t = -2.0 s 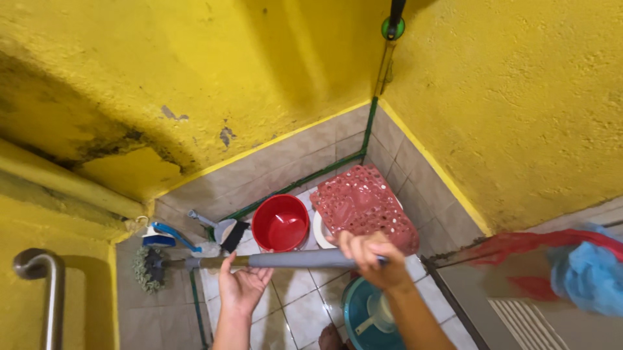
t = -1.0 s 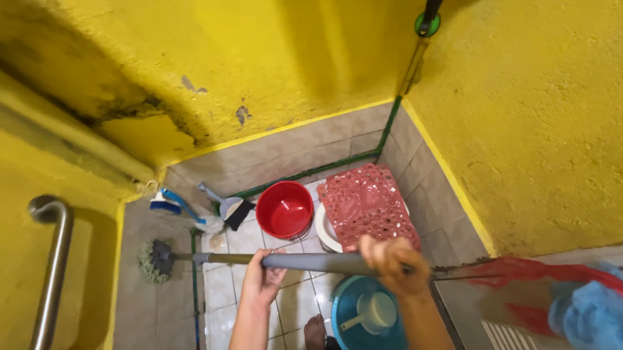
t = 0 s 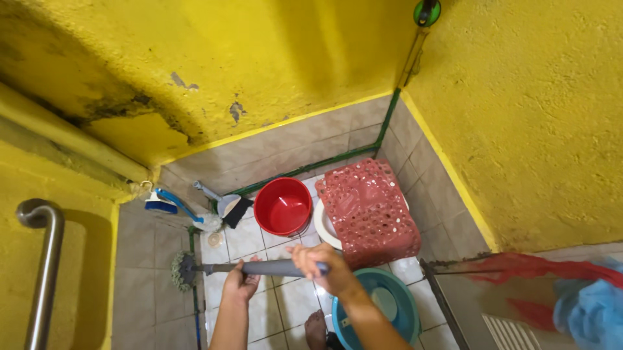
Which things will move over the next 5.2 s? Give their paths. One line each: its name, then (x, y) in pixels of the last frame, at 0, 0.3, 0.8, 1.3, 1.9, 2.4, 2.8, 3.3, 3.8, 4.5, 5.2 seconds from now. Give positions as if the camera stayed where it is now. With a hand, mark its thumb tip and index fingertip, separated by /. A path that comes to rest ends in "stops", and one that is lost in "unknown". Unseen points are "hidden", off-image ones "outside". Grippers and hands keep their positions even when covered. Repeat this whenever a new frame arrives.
long-handled gray scrub brush: (248, 267) (256, 270) (248, 275) (244, 265) (258, 263) (251, 268) (266, 259) (272, 266) (251, 266) (263, 270) (239, 278)
left hand: (241, 259)/(246, 257) (250, 260)/(259, 260) (244, 264)/(253, 263) (242, 257)/(247, 256) (254, 252)/(265, 252) (246, 258)/(255, 257) (263, 251)/(271, 251) (263, 253)/(278, 253) (241, 256)/(252, 255) (253, 251)/(262, 251) (233, 266)/(241, 263)
right hand: (311, 259)/(321, 275) (387, 249)/(385, 268) (339, 274)/(326, 266) (317, 247)/(304, 261) (413, 245)/(390, 268) (311, 254)/(298, 264) (367, 234)/(351, 244) (433, 246)/(404, 259) (309, 258)/(297, 267) (440, 269)/(396, 277) (286, 274)/(275, 283)

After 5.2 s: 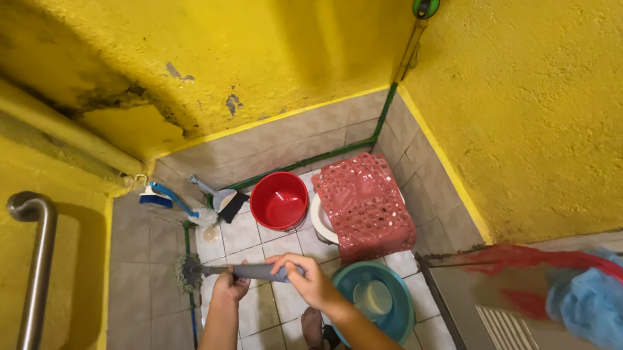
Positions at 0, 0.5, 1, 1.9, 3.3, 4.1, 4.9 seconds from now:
long-handled gray scrub brush: (237, 271) (247, 270) (262, 268) (250, 254) (244, 262) (259, 271) (242, 280)
left hand: (231, 261)/(239, 258) (238, 260)/(253, 260) (243, 254)/(260, 255) (244, 245)/(252, 249) (238, 257)/(244, 257) (250, 257)/(258, 255) (239, 271)/(248, 270)
right hand: (286, 265)/(275, 273) (369, 275)/(342, 283) (421, 265)/(382, 275) (342, 232)/(323, 243) (312, 249)/(298, 260) (426, 265)/(384, 276) (311, 279)/(295, 288)

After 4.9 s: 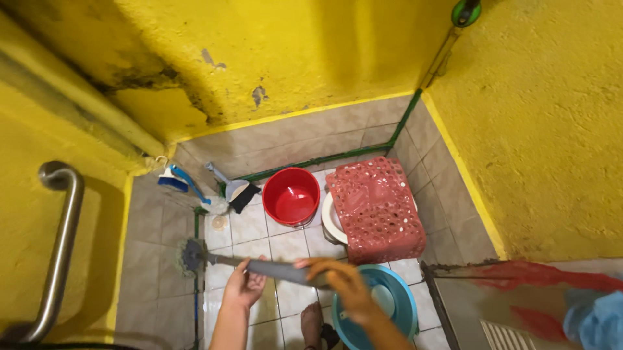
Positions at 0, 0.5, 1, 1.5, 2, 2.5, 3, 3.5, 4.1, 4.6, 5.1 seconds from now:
long-handled gray scrub brush: (253, 266) (264, 267) (235, 264) (274, 272) (280, 319) (254, 297) (272, 315) (246, 308) (256, 298) (293, 329) (260, 301)
left hand: (247, 258)/(256, 258) (249, 247)/(267, 249) (228, 250)/(234, 253) (262, 256)/(268, 258) (259, 289)/(264, 287) (243, 277)/(250, 278) (259, 296)/(269, 295) (234, 287)/(248, 285) (250, 281)/(258, 281) (272, 302)/(285, 301) (252, 284)/(260, 283)
right hand: (328, 273)/(309, 279) (489, 303)/(420, 306) (290, 278)/(278, 283) (423, 278)/(386, 286) outside (311, 318)/(299, 324) outside (342, 348)/outside (358, 313)/(335, 320) outside (366, 331)/(344, 334)

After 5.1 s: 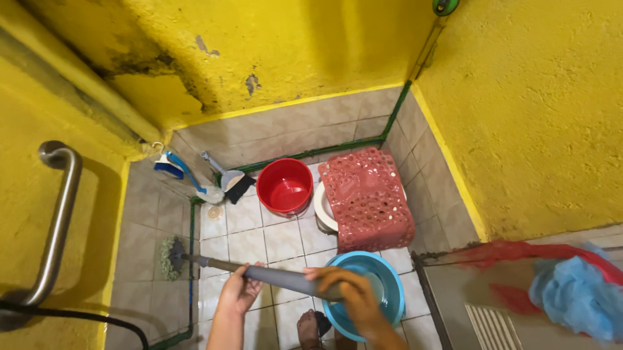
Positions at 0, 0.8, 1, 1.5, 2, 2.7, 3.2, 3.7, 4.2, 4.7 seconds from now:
long-handled gray scrub brush: (251, 272) (265, 272) (274, 286) (244, 276) (259, 267) (283, 273) (248, 265) (270, 267) (279, 289) (245, 288)
left hand: (246, 264)/(254, 264) (254, 261)/(262, 261) (257, 273)/(269, 272) (238, 267)/(249, 266) (253, 262)/(260, 262) (268, 265)/(277, 263) (245, 256)/(249, 256) (263, 259)/(271, 261) (266, 277)/(272, 277) (246, 280)/(250, 281)
right hand: (342, 285)/(323, 291) (394, 279)/(361, 285) (467, 317)/(414, 323) (307, 290)/(293, 294) (346, 272)/(326, 279) (449, 285)/(407, 295) (298, 265)/(286, 270) (395, 275)/(358, 279) (456, 284)/(401, 298) (296, 284)/(286, 290)

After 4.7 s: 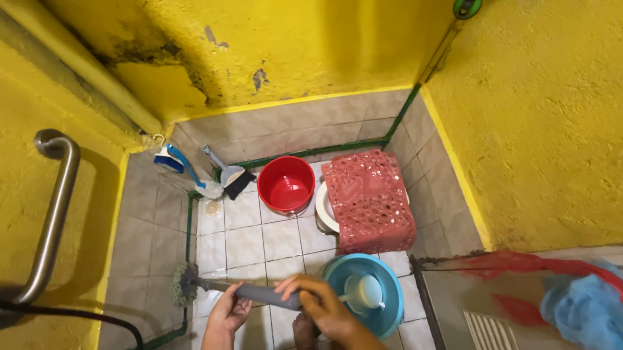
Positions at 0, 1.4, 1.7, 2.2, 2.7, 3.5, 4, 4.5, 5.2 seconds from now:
long-handled gray scrub brush: (240, 291) (245, 302) (250, 302) (260, 318) (258, 292) (275, 297) (272, 294) (253, 271) (249, 275)
left hand: (240, 280)/(244, 281) (244, 281)/(245, 281) (249, 283)/(252, 283) (246, 287)/(257, 290) (248, 273)/(258, 273) (264, 275)/(269, 275) (255, 271)/(260, 273) (243, 256)/(247, 261) (221, 258)/(227, 261)
right hand: (297, 293)/(286, 298) (317, 316)/(300, 321) (330, 309)/(310, 314) outside (379, 305)/(346, 306) (431, 304)/(387, 307) (462, 287)/(409, 292) (331, 253)/(313, 264) (366, 246)/(326, 254)

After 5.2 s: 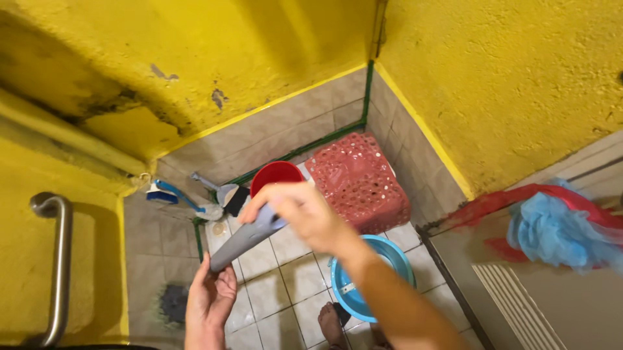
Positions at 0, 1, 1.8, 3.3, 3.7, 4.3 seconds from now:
long-handled gray scrub brush: (218, 261) (245, 274) (259, 281) (253, 293) (245, 283) (251, 285)
left hand: (205, 259)/(213, 260) (247, 267)/(248, 268) (259, 268)/(261, 267) (248, 280)/(261, 280) (247, 274)/(254, 276) (253, 276)/(260, 277)
right hand: (273, 199)/(254, 217) (294, 244)/(281, 257) (395, 247)/(357, 262) (414, 261)/(371, 278) (311, 257)/(294, 271) (333, 252)/(311, 267)

